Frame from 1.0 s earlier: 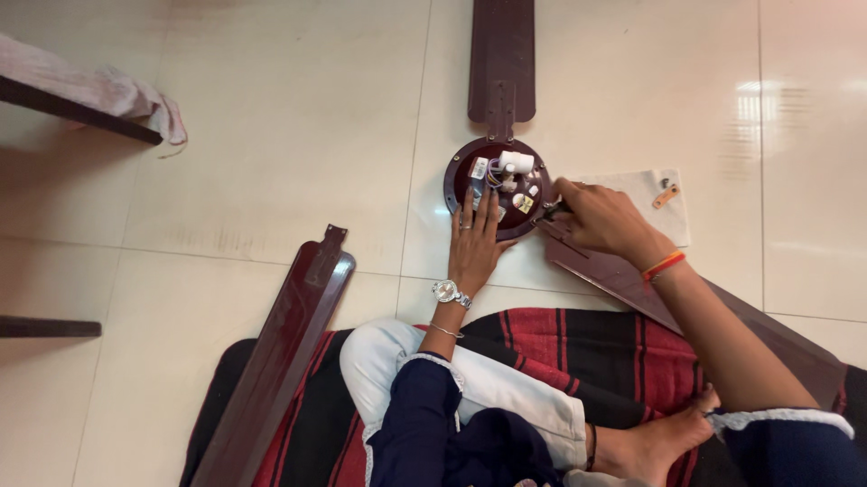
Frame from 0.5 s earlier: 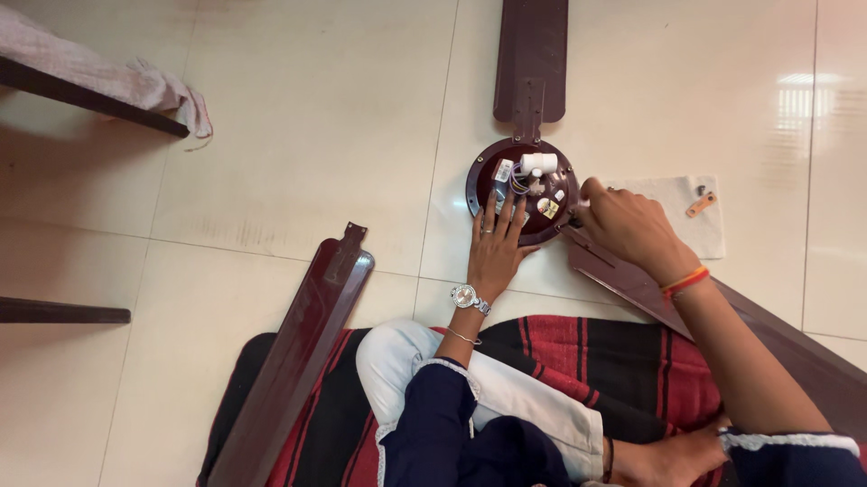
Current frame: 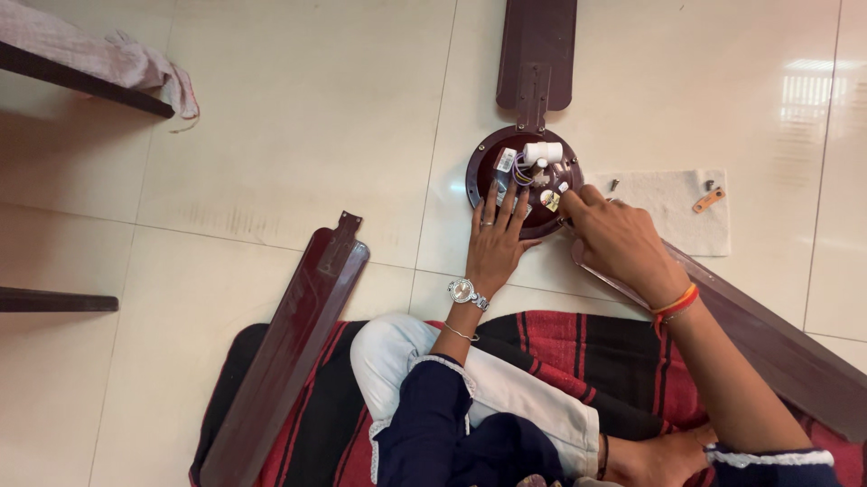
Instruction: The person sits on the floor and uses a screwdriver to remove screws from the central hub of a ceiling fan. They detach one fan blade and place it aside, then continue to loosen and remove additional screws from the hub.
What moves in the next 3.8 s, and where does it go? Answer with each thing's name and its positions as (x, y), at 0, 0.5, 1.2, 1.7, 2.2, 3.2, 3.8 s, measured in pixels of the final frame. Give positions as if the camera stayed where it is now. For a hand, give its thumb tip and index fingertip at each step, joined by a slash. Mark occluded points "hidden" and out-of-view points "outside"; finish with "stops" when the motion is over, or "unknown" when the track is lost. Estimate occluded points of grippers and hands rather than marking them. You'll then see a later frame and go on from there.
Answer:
black-handled screwdriver: (589, 205) (589, 206) (580, 204) (580, 202) (588, 207) (603, 223) (603, 221)
left hand: (541, 241)/(523, 187) (540, 239)/(523, 186) (540, 239)/(524, 186) (540, 240)/(524, 186) (539, 240)/(527, 185) (587, 234)/(593, 211) (591, 235)/(597, 207)
right hand: (588, 240)/(576, 211) (570, 215)/(583, 201) (586, 212)/(591, 200) (567, 207)/(591, 204) (598, 216)/(592, 196) (601, 207)/(638, 225) (582, 217)/(606, 213)

